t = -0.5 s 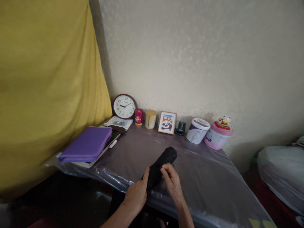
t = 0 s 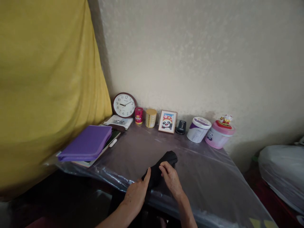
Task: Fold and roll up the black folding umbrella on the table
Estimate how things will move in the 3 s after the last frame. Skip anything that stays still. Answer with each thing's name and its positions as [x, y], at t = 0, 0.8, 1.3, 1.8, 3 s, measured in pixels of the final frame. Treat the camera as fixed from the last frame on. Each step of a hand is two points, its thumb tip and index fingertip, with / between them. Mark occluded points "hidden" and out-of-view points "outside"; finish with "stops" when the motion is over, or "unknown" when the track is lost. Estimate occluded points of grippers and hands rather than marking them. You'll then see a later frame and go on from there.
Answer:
black folding umbrella: [158, 170] [158, 170] [156, 170] [157, 169] [152, 165]
left hand: [139, 187]/[149, 170] [142, 193]/[146, 170] [142, 191]/[147, 169] [141, 188]/[148, 170] [132, 179]/[141, 162]
right hand: [162, 166]/[159, 169] [171, 161]/[168, 162] [157, 162]/[153, 157] [162, 164]/[159, 161] [186, 180]/[182, 178]

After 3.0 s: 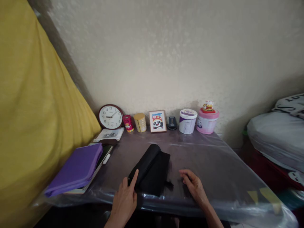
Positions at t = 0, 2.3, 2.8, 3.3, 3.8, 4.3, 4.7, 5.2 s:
black folding umbrella: [148, 169] [159, 166] [160, 167] [163, 173] [165, 174] [165, 172] stops
left hand: [130, 190]/[136, 170] [155, 189]/[155, 180] [156, 189]/[152, 175] [156, 197]/[153, 173] [155, 195]/[151, 173] [155, 198]/[151, 175] [154, 198]/[161, 176] [155, 200]/[156, 175]

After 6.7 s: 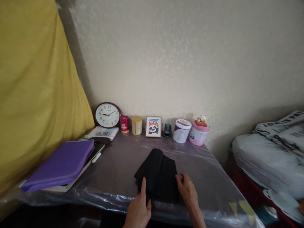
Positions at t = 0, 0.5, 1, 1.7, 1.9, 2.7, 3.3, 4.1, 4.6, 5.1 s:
left hand: [148, 199]/[143, 179] [148, 199]/[143, 179] [148, 199]/[142, 179] [148, 203]/[149, 182] [147, 200]/[148, 188] [147, 201]/[142, 178] [148, 197]/[142, 178] [148, 197]/[141, 179] [147, 196]/[141, 180] [147, 198]/[148, 181]
right hand: [177, 176]/[179, 175] [172, 175]/[173, 170] [148, 165]/[151, 156] [142, 171]/[143, 161] [138, 178]/[135, 171] [151, 155]/[148, 155] [176, 169]/[174, 169] [161, 164]/[161, 159] [146, 164]/[150, 156] [141, 172]/[139, 166]

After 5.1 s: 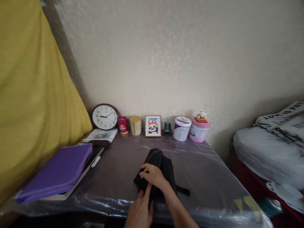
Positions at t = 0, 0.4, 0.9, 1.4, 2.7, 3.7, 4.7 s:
left hand: [149, 201]/[150, 183] [149, 199]/[145, 182] [150, 198]/[144, 180] [150, 197]/[144, 180] [144, 190]/[137, 179] [147, 196]/[141, 180] [147, 197]/[144, 178]
right hand: [142, 174]/[140, 168] [149, 178]/[144, 177] [156, 154]/[153, 150] [162, 162]/[160, 158] [171, 163]/[169, 166] [154, 153]/[153, 151] [146, 169]/[142, 168]

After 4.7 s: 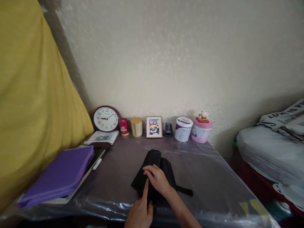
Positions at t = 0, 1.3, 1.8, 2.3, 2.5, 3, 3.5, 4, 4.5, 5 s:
right hand: [147, 171]/[143, 170] [166, 156]/[163, 154] unknown

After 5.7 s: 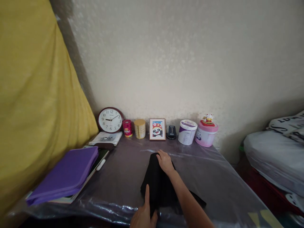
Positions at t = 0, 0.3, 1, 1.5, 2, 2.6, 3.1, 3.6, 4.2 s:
left hand: [153, 211]/[145, 186] [154, 209]/[146, 186] [154, 210]/[146, 186] [153, 211]/[146, 186] [154, 211]/[145, 187] [152, 214]/[147, 192] [152, 215]/[149, 192] [151, 212]/[144, 187] [152, 211]/[145, 185]
right hand: [159, 156]/[157, 153] [177, 165]/[176, 164] [172, 181]/[170, 176] [171, 181]/[171, 175] [153, 172]/[154, 165] [147, 178]/[146, 171] [146, 188]/[140, 188] [150, 163]/[146, 164] [175, 164]/[172, 166]

